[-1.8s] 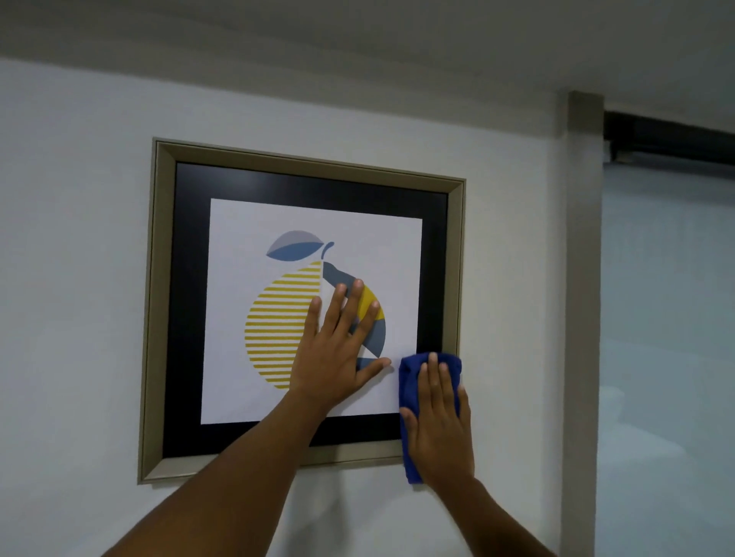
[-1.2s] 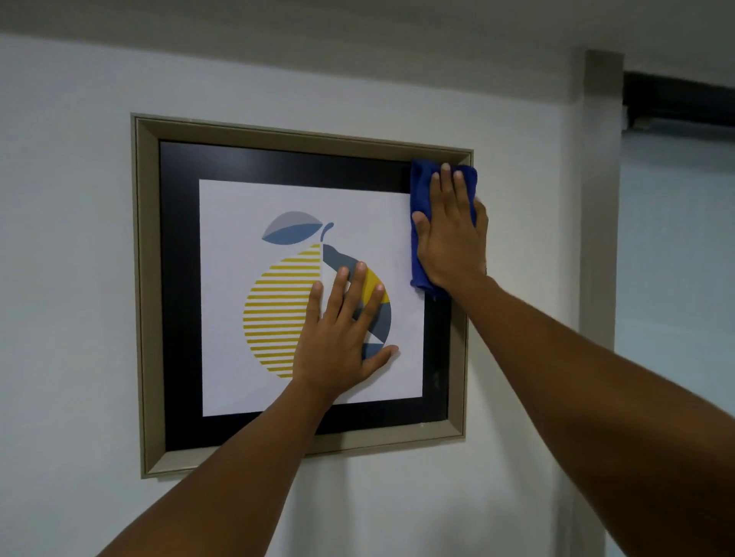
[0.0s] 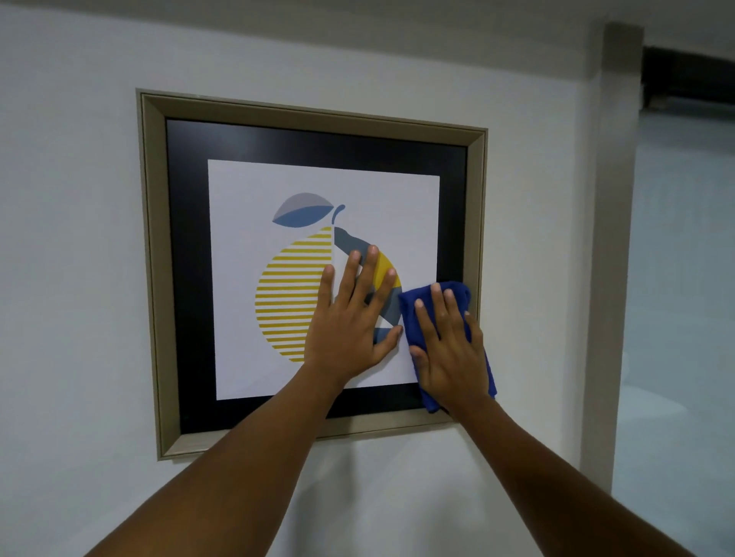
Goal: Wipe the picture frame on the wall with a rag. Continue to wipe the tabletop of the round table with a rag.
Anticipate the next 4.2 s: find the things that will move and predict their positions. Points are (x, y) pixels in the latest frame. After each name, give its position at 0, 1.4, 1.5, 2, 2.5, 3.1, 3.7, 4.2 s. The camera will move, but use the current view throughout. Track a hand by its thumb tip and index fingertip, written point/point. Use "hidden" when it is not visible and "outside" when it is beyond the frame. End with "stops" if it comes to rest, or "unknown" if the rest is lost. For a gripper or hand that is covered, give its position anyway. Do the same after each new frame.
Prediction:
blue rag: (444, 343) (439, 358) (439, 356) (458, 211) (454, 367) (581, 530) outside outside
left hand: (401, 321)/(387, 265) (397, 321)/(386, 267) (396, 321)/(384, 267) (390, 324)/(386, 270) (394, 323)/(386, 268) (532, 521)/(526, 453) outside outside
right hand: (416, 334)/(426, 293) (409, 352)/(421, 314) (409, 351)/(419, 311) (431, 195)/(450, 161) (429, 350)/(445, 316) (576, 504)/(585, 468) outside outside

